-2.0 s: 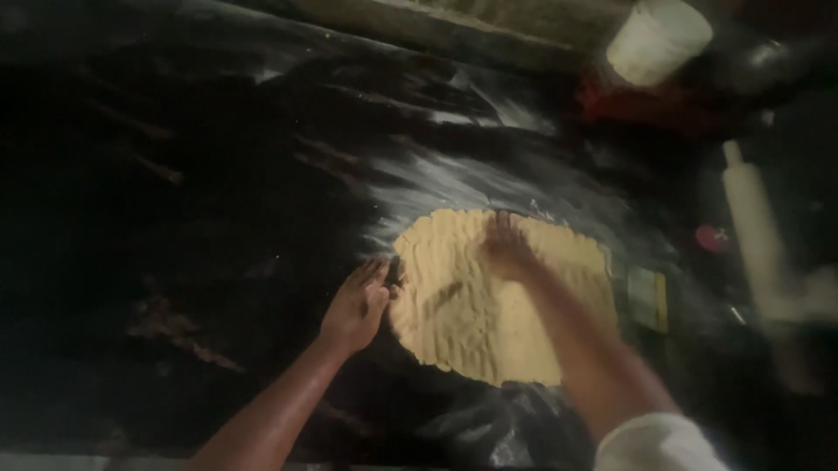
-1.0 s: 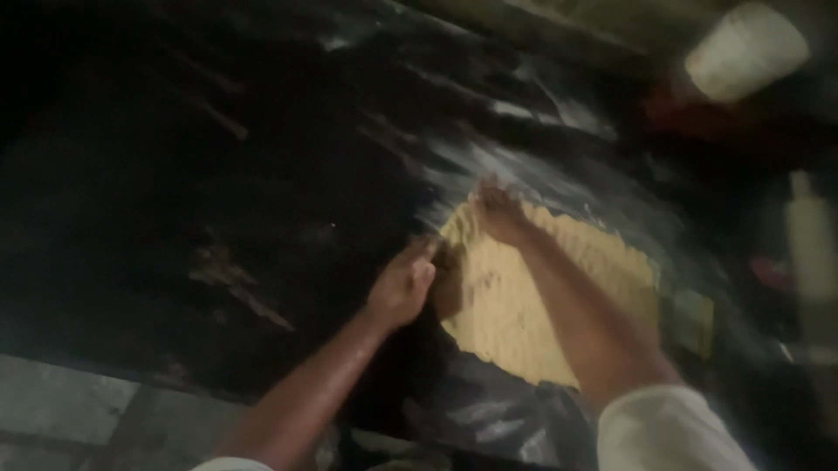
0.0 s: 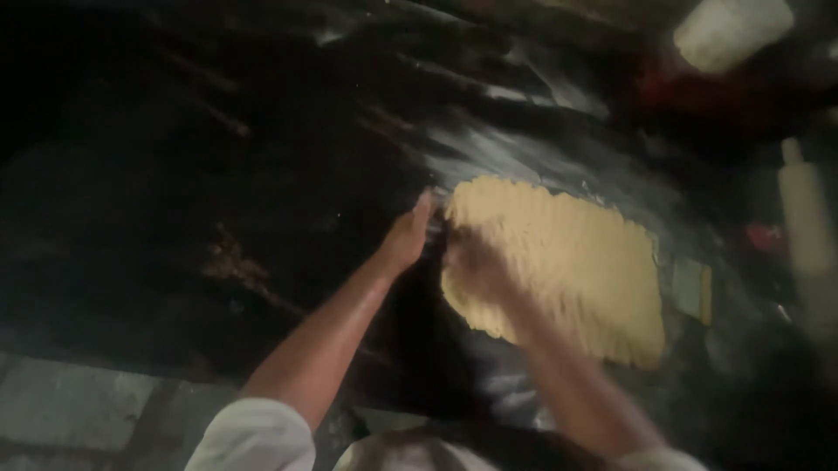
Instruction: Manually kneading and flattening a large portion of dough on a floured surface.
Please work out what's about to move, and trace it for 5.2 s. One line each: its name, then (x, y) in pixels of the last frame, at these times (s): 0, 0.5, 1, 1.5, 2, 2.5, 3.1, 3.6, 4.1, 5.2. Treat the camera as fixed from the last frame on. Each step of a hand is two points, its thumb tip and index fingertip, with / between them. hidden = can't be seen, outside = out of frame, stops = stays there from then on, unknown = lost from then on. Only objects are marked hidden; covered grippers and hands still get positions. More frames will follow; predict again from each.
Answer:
large slab of yellow dough: (553, 270) (551, 253) (559, 257) (544, 259) (544, 250) (548, 243) (559, 259) (556, 254) (544, 248) (547, 260)
left hand: (425, 199)/(435, 201) (421, 200)/(434, 189) (420, 197)/(431, 184) (431, 183)/(450, 180) (403, 184)/(413, 169) (396, 230)/(406, 208) (389, 259)/(396, 231) (397, 256)/(400, 228) (388, 262)/(395, 231) (390, 268)/(401, 239)
right hand: (454, 252)/(463, 225) (462, 245)/(463, 238) (449, 226)/(455, 198) (461, 211)/(457, 217) (442, 141)/(458, 121) (424, 182)/(432, 154) (432, 224)/(445, 193) (438, 262)/(447, 226) (501, 190)/(521, 164) (485, 218)/(490, 212)

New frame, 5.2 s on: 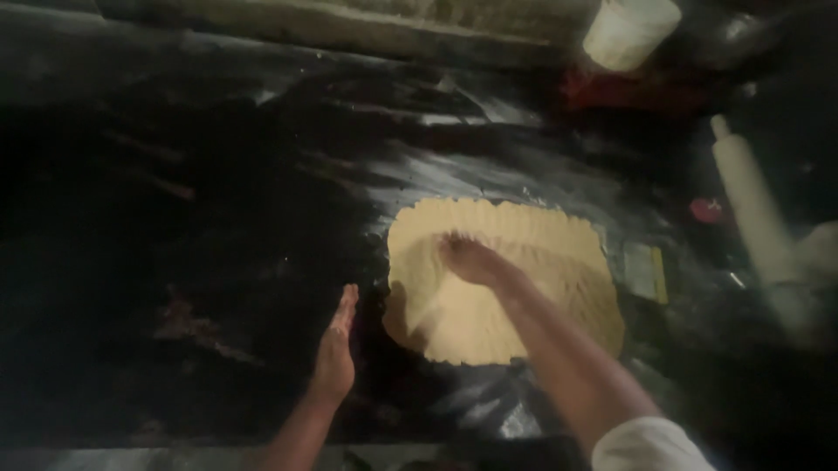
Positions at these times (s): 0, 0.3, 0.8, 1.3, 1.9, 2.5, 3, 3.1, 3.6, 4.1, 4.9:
left hand: (339, 325)/(350, 291) (334, 329)/(344, 294) (344, 330)/(350, 295) (357, 327)/(364, 293) (368, 234)/(377, 218) (388, 202)/(404, 196) (371, 219)/(410, 211) (352, 217)/(383, 199) (369, 220)/(379, 203) (365, 257)/(396, 244) (319, 323)/(325, 290)
right hand: (436, 253)/(441, 245) (422, 227)/(430, 229) (416, 241)/(419, 220) (405, 226)/(413, 196) (411, 256)/(408, 238) (396, 292)/(407, 256) (419, 228)/(422, 230) (411, 199)/(413, 197) (400, 203)/(411, 178) (389, 219)/(396, 197) (370, 265)/(375, 232)

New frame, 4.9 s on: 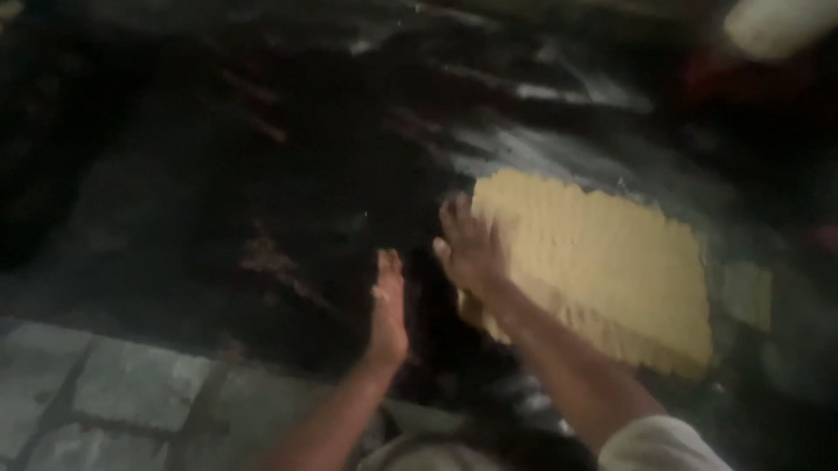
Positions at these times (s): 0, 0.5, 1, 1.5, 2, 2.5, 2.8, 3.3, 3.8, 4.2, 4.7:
large slab of yellow dough: (589, 270) (582, 270) (583, 271) (572, 263) (560, 274) (548, 258) (545, 263) (557, 250) (558, 266) (557, 269) (550, 255)
left hand: (380, 286)/(389, 251) (379, 280)/(391, 246) (390, 290)/(398, 253) (400, 293)/(407, 255) (395, 300)/(398, 260) (485, 287)/(482, 240) (522, 282)/(514, 240) (514, 347)/(517, 291) (531, 379)/(522, 320) (556, 335)/(544, 290) (564, 263)/(560, 250)
right hand: (438, 233)/(450, 199) (438, 265)/(451, 224) (483, 256)/(502, 218) (512, 208)/(515, 195) (535, 195)/(543, 177) (532, 231)/(542, 204) (517, 290)/(516, 249) (526, 334)/(534, 292) (521, 370)/(529, 332) (543, 331)/(543, 301) (548, 272)/(554, 250)

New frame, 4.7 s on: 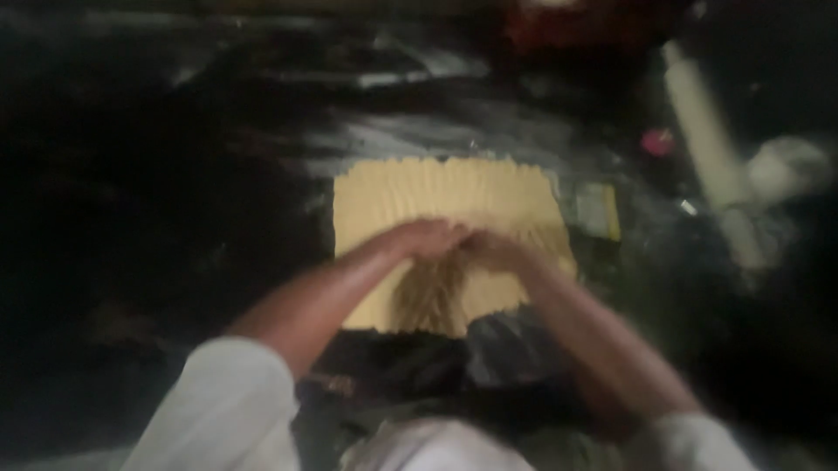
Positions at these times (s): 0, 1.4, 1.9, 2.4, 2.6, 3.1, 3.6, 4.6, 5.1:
large slab of yellow dough: (453, 243) (422, 278) (405, 276) (411, 264) (413, 260) (425, 270) (432, 273) (440, 270) (461, 287)
left hand: (466, 247)/(462, 235) (458, 199)/(452, 207) (442, 198)/(432, 190) (404, 154)/(398, 147) (381, 134)/(380, 163) (393, 124)/(390, 146) (393, 114)/(401, 139) (420, 180)/(410, 169) (437, 192)/(434, 179)
right hand: (456, 260)/(456, 236) (443, 250)/(434, 210) (442, 220)/(437, 205) (423, 198)/(424, 183) (407, 206)/(411, 180) (377, 208)/(383, 192) (348, 207)/(354, 180) (429, 188)/(431, 173) (451, 194)/(454, 177)

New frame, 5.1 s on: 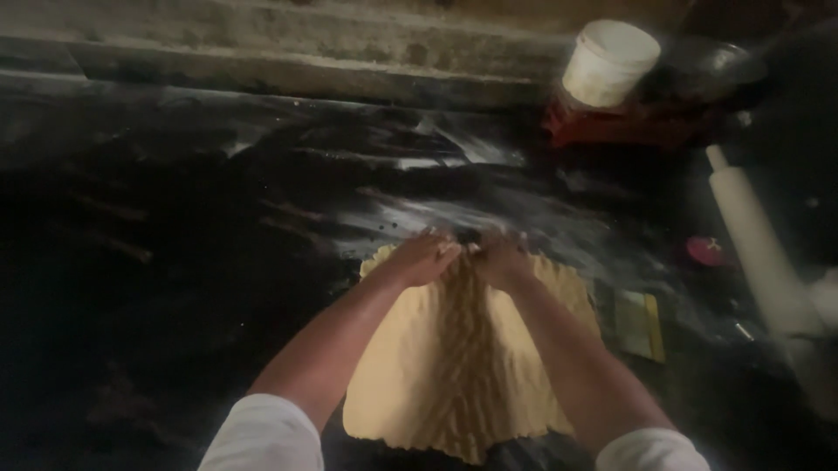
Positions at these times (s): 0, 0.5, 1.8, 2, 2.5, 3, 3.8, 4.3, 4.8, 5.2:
large slab of yellow dough: (471, 348) (456, 352) (432, 342) (440, 339) (454, 340) (463, 343) (453, 351) (457, 348) (467, 341) (470, 329)
left hand: (455, 253)/(453, 240) (501, 207)/(504, 225) (522, 197)/(526, 217) (509, 184)/(505, 200) (491, 198)/(485, 225) (476, 197)/(472, 207) (504, 251)/(497, 235) (514, 322)/(506, 291) (520, 369)/(504, 324) (530, 395)/(512, 357)
right hand: (468, 256)/(472, 240) (493, 273)/(494, 244) (506, 260)/(509, 243) (511, 265)/(521, 241) (498, 251)/(511, 228) (467, 266)/(479, 236) (497, 265)/(498, 256) (504, 326)/(505, 290) (523, 387)/(507, 335) (526, 383)/(509, 345)

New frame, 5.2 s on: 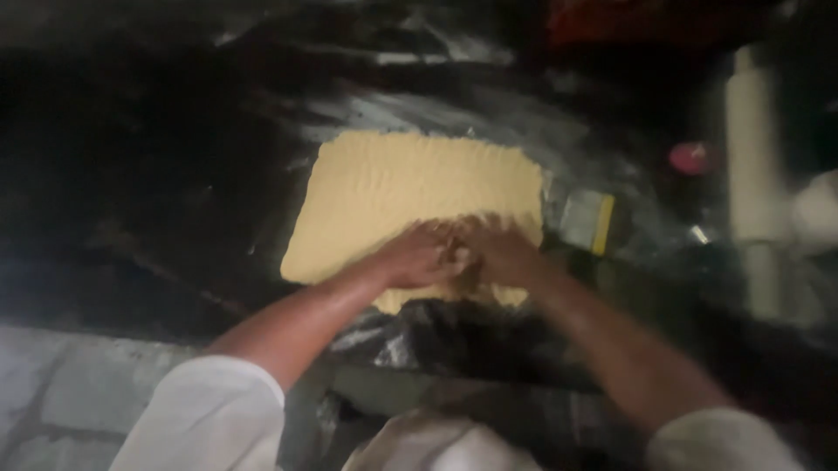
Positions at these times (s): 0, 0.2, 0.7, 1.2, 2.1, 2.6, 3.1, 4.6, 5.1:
large slab of yellow dough: (419, 217) (426, 211) (428, 216) (427, 235) (432, 235) (462, 248) (477, 232) (479, 216) (475, 235)
left hand: (464, 277)/(459, 246) (463, 294)/(459, 246) (471, 327)/(459, 269) (477, 330)/(451, 281) (374, 311)/(345, 268) (341, 321)/(296, 288) (299, 313)/(270, 295) (427, 297)/(402, 276) (450, 335)/(414, 317)
right hand: (468, 269)/(458, 235) (471, 277)/(463, 243) (472, 305)/(465, 266) (428, 122)/(427, 110) (407, 241)/(413, 206) (368, 222)/(360, 184) (290, 253)/(276, 217) (375, 264)/(347, 243) (389, 303)/(361, 279)

